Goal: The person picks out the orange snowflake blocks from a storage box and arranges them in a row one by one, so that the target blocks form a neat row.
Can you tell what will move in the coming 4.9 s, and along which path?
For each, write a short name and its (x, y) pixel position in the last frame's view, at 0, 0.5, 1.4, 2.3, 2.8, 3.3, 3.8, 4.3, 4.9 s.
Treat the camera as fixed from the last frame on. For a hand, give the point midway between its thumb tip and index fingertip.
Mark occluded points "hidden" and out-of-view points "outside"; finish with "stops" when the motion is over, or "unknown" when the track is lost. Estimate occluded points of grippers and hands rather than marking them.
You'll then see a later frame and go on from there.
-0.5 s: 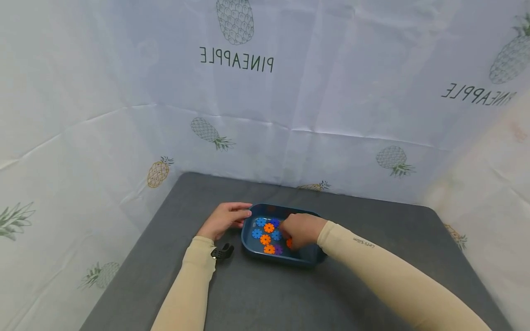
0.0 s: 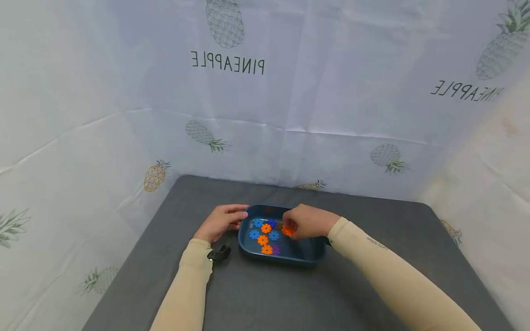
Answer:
orange snowflake block: (287, 230) (308, 220) (332, 231) (332, 234) stops
right hand: (290, 237) (306, 223) (332, 232) (331, 237) (332, 237) (335, 233) (301, 220) (278, 232) (286, 232)

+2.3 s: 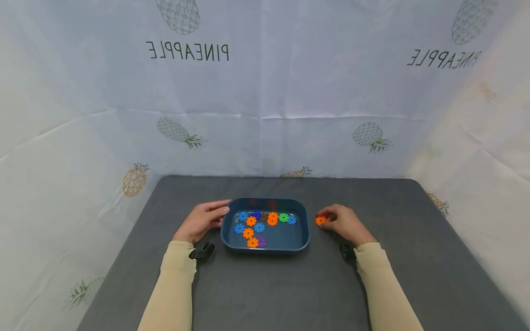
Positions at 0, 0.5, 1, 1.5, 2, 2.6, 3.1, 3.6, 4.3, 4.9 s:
orange snowflake block: (273, 217) (273, 217) (273, 217) (273, 217) hidden hidden hidden hidden (274, 208) (304, 203)
right hand: (320, 223) (320, 223) (323, 218) (286, 209) (265, 224) (273, 223) (271, 223) (270, 224) (274, 211) (304, 205)

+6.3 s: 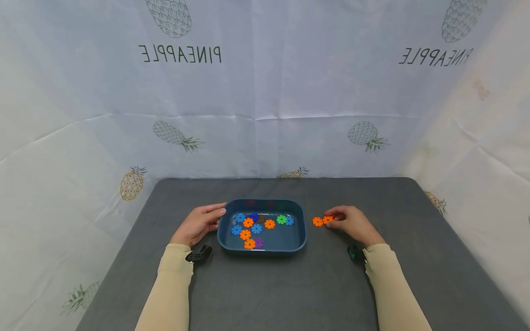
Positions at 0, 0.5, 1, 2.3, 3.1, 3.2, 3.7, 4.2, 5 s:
orange snowflake block: (269, 224) (269, 224) (269, 224) (269, 224) (267, 225) (267, 224) (266, 225) (270, 214) (297, 207)
right hand: (327, 222) (327, 223) (327, 222) (295, 205) (265, 230) (264, 230) (264, 230) (268, 222) (295, 209)

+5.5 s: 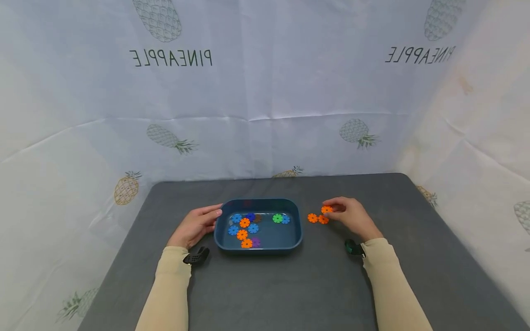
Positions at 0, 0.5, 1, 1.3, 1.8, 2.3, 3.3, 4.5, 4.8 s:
orange snowflake block: (244, 222) (244, 222) (244, 222) (244, 222) (244, 222) (244, 222) (244, 222) (244, 219) (251, 210)
right hand: (325, 211) (332, 216) (331, 217) (331, 218) (331, 218) (336, 215) (240, 224) (240, 224) (246, 214)

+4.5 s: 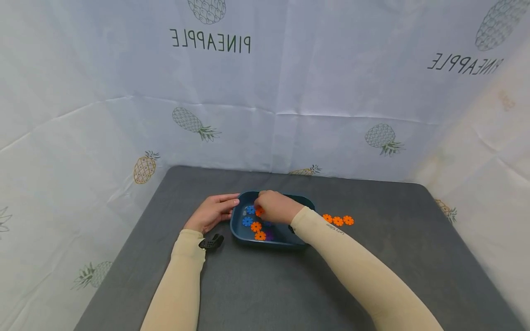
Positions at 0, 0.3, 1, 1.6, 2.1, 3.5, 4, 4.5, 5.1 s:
orange snowflake block: (259, 211) (268, 204) (307, 197) (349, 209) (359, 216) stops
right hand: (256, 217) (263, 207) (305, 198) (348, 210) (357, 217) (357, 220) (358, 221) (358, 215) (279, 209)

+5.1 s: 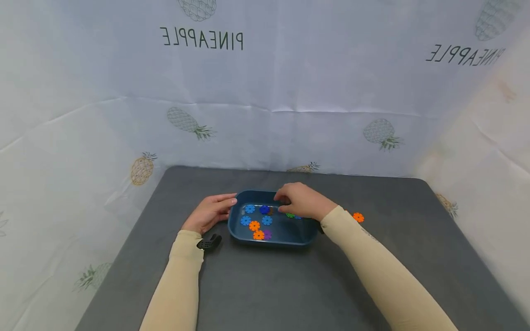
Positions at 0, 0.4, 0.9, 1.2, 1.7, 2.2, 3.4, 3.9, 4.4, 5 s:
orange snowflake block: (254, 226) (254, 226) (254, 226) (254, 226) (254, 225) (255, 225) (288, 199) (328, 201) (364, 207) (370, 212)
right hand: (277, 208) (252, 225) (251, 229) (251, 230) (251, 229) (251, 231) (286, 204) (328, 203) (365, 209) (369, 213)

